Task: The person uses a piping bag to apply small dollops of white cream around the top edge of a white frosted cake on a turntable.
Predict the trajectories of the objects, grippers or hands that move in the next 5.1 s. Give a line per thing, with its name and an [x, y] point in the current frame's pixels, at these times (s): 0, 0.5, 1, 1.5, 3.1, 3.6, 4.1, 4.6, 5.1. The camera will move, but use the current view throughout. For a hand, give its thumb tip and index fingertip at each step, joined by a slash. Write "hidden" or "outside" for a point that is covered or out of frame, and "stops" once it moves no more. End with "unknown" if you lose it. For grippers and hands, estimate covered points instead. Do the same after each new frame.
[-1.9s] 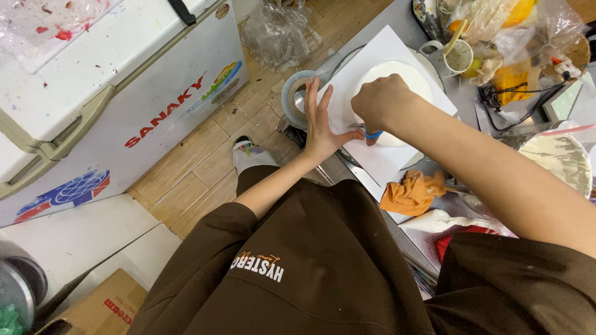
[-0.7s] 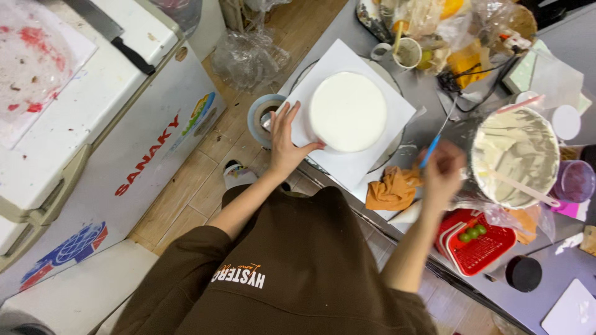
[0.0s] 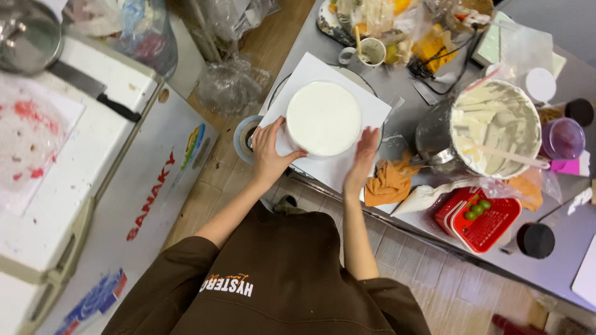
blue-handled scissors: [344, 176] [315, 176] stops
white frosted cake on square board: [323, 119] [319, 137] [310, 136] [278, 118] [245, 221] [245, 221] [273, 196] [258, 165] [267, 118]
left hand: [306, 157]/[280, 118] [298, 168]/[284, 115] [295, 170]/[279, 115] [285, 159]/[251, 124] outside outside outside [237, 272]/[207, 278] [275, 149]/[213, 128]
right hand: [367, 150]/[377, 133] [357, 176]/[375, 155] [353, 171]/[378, 158] [292, 160]/[337, 136] unknown

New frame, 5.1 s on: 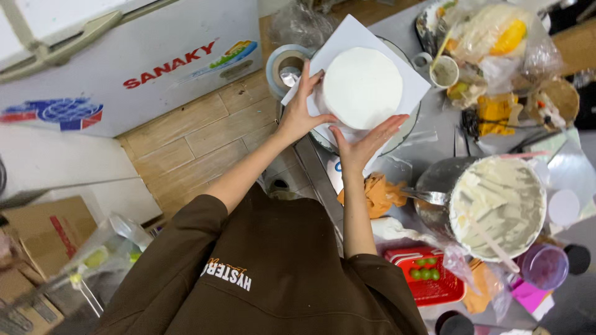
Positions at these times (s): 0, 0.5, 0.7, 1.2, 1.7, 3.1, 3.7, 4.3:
white frosted cake on square board: [362, 88] [359, 82] [356, 78] [356, 78] [363, 81] stops
left hand: [336, 123]/[303, 63] [332, 123]/[315, 60] [328, 121]/[317, 58] [326, 116]/[318, 59] [329, 124]/[313, 58] [330, 125]/[311, 63] [332, 126]/[312, 71] [320, 124]/[316, 114]
right hand: [333, 126]/[401, 118] [380, 148]/[414, 133] [376, 149]/[413, 136] [329, 127]/[404, 134] [332, 125]/[407, 125] [419, 118]/[426, 94] [334, 129]/[403, 127] [335, 128]/[403, 126]

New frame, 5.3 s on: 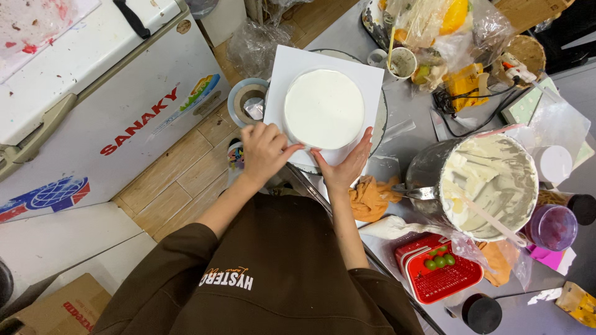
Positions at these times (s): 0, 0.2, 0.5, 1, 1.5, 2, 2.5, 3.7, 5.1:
white frosted cake on square board: [323, 109] [324, 110] [327, 107] [326, 102] [325, 101] [337, 102] [342, 103] [344, 103] [312, 120]
round cake turntable: [325, 112] [325, 112] [325, 112] [330, 110] [325, 116] [331, 115] [327, 117] [308, 123] [308, 123]
roll of clear plastic cake wrap: [250, 102] [250, 102] [250, 102] [250, 102] [250, 102] [250, 102] [250, 102] [250, 102] [204, 143]
left hand: [303, 146]/[282, 144] [277, 126]/[259, 128] [299, 147]/[284, 143] [271, 110]/[266, 107] [272, 123]/[266, 84] [271, 103]/[278, 82] [285, 102]/[302, 75] [280, 95]/[294, 63] [214, 138]/[216, 121]
right hand: [311, 150]/[370, 134] [311, 150]/[370, 134] [308, 152]/[366, 137] [305, 170]/[352, 150] [316, 162]/[342, 146] [407, 131]/[407, 114] [407, 118]/[384, 90] [419, 117]/[405, 81] [192, 177]/[217, 140]

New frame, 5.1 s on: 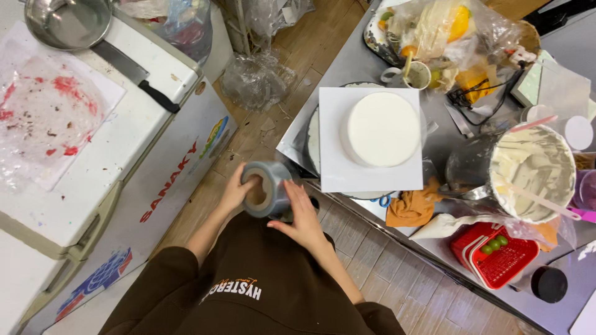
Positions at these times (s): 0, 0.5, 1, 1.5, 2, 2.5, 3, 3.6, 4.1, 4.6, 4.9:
white frosted cake on square board: [382, 129] [382, 129] [382, 129] [382, 129] [382, 129] [382, 129] [382, 129] [382, 129] [382, 129] [382, 129] [342, 126]
round cake turntable: [365, 140] [365, 140] [365, 140] [365, 140] [365, 140] [365, 140] [365, 140] [365, 140] [365, 140] [332, 138] [329, 138]
roll of clear plastic cake wrap: [265, 189] [210, 237] outside outside outside outside hidden hidden hidden hidden hidden
piping bag of white cream: [441, 226] [441, 226] [441, 226] [441, 226] [441, 226] [441, 226] [441, 226] [421, 212] [414, 268] [405, 156] [476, 96]
left hand: [256, 179]/[253, 162] [249, 215]/[254, 189] [270, 281]/[239, 281] [298, 313]/[287, 292] outside outside [280, 257]/[253, 247] [316, 214]/[302, 188] [268, 201]/[261, 176] [288, 163]/[277, 144] [290, 153]/[277, 130]
right hand: [270, 224]/[285, 183] [259, 251]/[241, 200] [266, 290]/[259, 283] [296, 327]/outside outside [280, 317]/[261, 316] [326, 247]/[321, 234] [410, 209]/[429, 211] [426, 279]/[433, 257] [478, 146]/[443, 148] [554, 111]/[542, 70]

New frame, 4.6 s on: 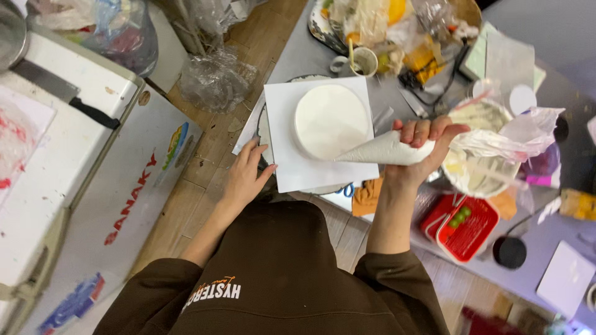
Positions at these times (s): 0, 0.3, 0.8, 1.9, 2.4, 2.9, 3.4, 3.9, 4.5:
piping bag of white cream: [396, 149] [462, 78] [372, 75] [364, 69] [356, 72] [353, 78] [354, 78] [448, 108] [351, 94]
left hand: [276, 167]/[263, 148] [277, 156]/[261, 133] [278, 150]/[266, 124] stops
right hand: [470, 134]/[434, 139] [548, 94]/[532, 49] [388, 74]/[362, 86] [377, 67]/[354, 84] [360, 72]/[345, 91] [354, 86]/[339, 102] [352, 83]/[340, 101] [475, 107]/[496, 81] [357, 101]/[334, 117]

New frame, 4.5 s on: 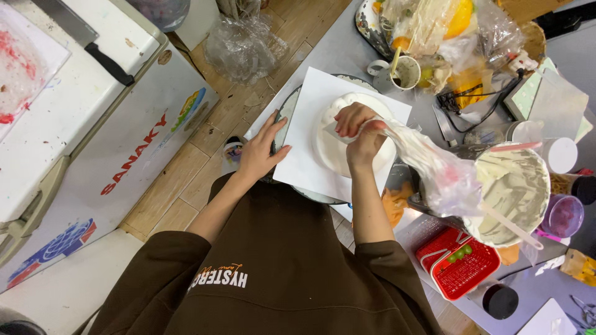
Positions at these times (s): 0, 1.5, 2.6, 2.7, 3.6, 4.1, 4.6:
piping bag of white cream: [380, 129] [378, 172] [418, 195] [404, 191] [387, 177] [390, 181] [356, 154]
left hand: [290, 148]/[283, 119] [291, 147]/[284, 119] [288, 134]/[271, 106] [290, 136]/[275, 109] [293, 139]/[282, 111] [293, 139]/[282, 112] [288, 154]/[275, 114]
right hand: [384, 129]/[354, 135] [384, 182]/[360, 179] [454, 202]/[434, 197] [430, 199]/[395, 193] [397, 176]/[366, 182] [391, 179]/[371, 186] [336, 150]/[325, 170]

